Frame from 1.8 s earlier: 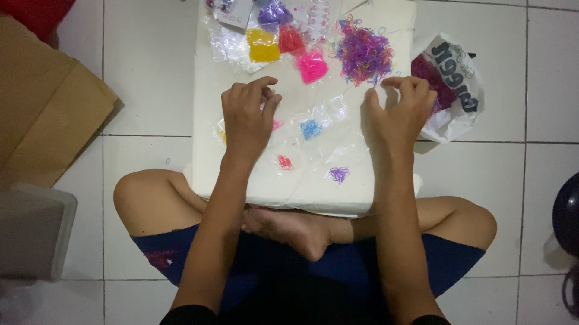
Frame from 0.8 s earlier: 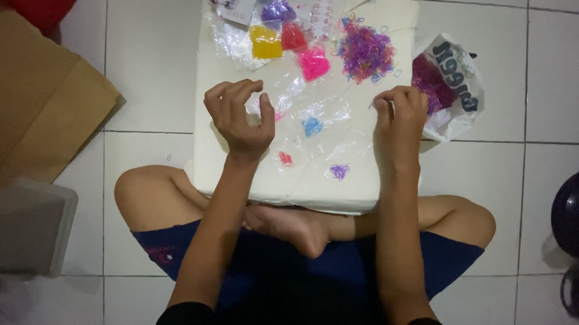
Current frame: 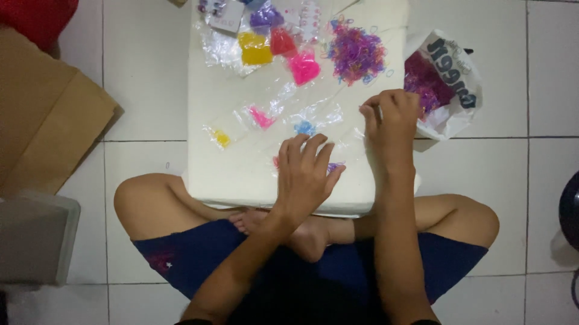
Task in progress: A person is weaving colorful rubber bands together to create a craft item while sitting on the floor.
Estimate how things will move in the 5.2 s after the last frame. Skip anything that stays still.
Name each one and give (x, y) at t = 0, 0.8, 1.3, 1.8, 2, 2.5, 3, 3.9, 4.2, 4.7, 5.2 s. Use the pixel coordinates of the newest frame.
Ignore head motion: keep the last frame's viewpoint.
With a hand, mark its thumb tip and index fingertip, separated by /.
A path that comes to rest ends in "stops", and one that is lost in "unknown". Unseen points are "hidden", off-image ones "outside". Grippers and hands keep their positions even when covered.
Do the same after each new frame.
clear bag of purple rubber bands: (345, 164) (349, 157) (349, 158) (349, 153) (351, 158) (355, 157) (353, 169) stops
small bunch of blue rubber bands: hidden hidden hidden hidden hidden hidden (364, 77) (362, 90) (360, 90) (368, 102) (364, 102)
left hand: (342, 162)/(332, 142) (335, 162)/(329, 149) (334, 161)/(328, 148) (328, 154)/(325, 153) (332, 157)/(327, 157) (332, 162)/(333, 148) (334, 167)/(337, 154) (341, 168)/(342, 155) (342, 169)/(342, 156) (342, 169)/(341, 156) (311, 167)/(305, 153)
right hand: (365, 101)/(364, 101) (376, 140)/(378, 144) (366, 149)/(369, 132) (374, 133)/(375, 138) (384, 126)/(383, 132) (385, 78)/(386, 71) (368, 84)/(368, 75) (365, 89)/(365, 91) (362, 92)/(364, 86) (360, 107)/(377, 92) (371, 100)/(370, 103)

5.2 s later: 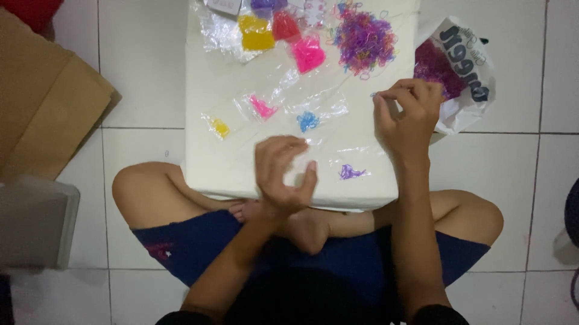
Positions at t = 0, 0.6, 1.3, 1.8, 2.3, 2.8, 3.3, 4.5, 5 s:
clear bag of blue rubber bands: (318, 113) (318, 113) (326, 107) (332, 114) (327, 129) (318, 114) (316, 109) (330, 124) (333, 116)
left hand: (316, 160)/(311, 145) (324, 119)/(314, 87) (345, 113)/(343, 88) (343, 130)/(345, 99) (338, 135)/(343, 108) (333, 113)/(325, 83) (305, 84)/(312, 70) (335, 111)/(341, 91) (339, 117)/(339, 109)
right hand: (380, 92)/(380, 95) (383, 88)/(380, 100) (382, 97)/(381, 104) (370, 104)/(377, 101) (348, 104)/(339, 100) (329, 113)/(336, 104) (336, 111)/(336, 114) (360, 89)/(364, 84) (374, 93)/(376, 99)

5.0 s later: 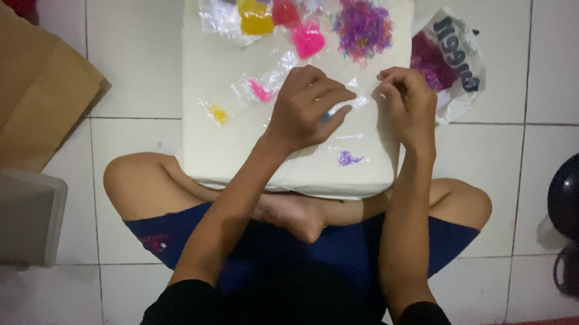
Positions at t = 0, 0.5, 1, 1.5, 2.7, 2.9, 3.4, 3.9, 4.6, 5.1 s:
clear bag of purple rubber bands: (353, 151) (353, 151) (364, 147) (363, 146) (352, 158) (353, 157) (351, 160) (354, 149) (360, 145) (350, 148)
left hand: (350, 106)/(351, 97) (360, 162)/(360, 125) (367, 153)/(369, 131) (363, 150)/(366, 128) (358, 150)/(358, 143) (358, 152)/(358, 144) (357, 151)/(355, 146) (356, 148)/(355, 135) (347, 142)/(359, 127) (269, 104)/(258, 83)
right hand: (381, 85)/(382, 91) (396, 110)/(395, 112) (402, 117)/(399, 118) (384, 138)/(386, 136) (367, 144)/(367, 143) (371, 144)/(365, 146) (367, 153)/(362, 153) (363, 139)/(365, 144) (356, 72)/(355, 64) (360, 71)/(360, 69)

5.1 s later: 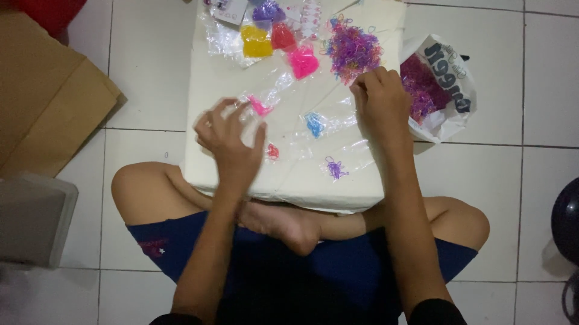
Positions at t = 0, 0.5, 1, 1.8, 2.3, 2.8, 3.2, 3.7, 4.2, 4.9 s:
clear bag of red rubber bands: (278, 151) (278, 151) (280, 148) (326, 155) (325, 156) (327, 161) (281, 149) (285, 147) (308, 140) (311, 141)
small red rubber band: hidden hidden hidden hidden hidden hidden (343, 86) (346, 92) (360, 94) (364, 102)
left hand: (266, 122)/(254, 103) (264, 103)/(249, 82) (283, 156)/(272, 141) (326, 168)/(320, 147) (328, 169)/(322, 146) (320, 164)/(314, 151) (272, 150)/(267, 138) (274, 146)/(270, 136) (300, 136)/(294, 128) (303, 138)/(298, 131)
right hand: (355, 87)/(355, 85) (364, 102)/(363, 110) (367, 115)/(362, 121) (352, 144)/(352, 149) (354, 145)/(345, 145) (350, 156)/(349, 155) (347, 91)/(351, 83) (345, 95)/(349, 90) (364, 102)/(364, 102) (364, 109)/(368, 96)

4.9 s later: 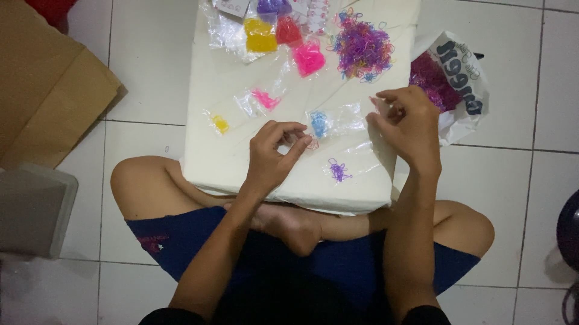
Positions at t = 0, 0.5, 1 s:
small red rubber band: (375, 103) (374, 100) (354, 129)
right hand: (374, 110)/(379, 96) (377, 99)/(376, 101) (358, 123)/(354, 126)

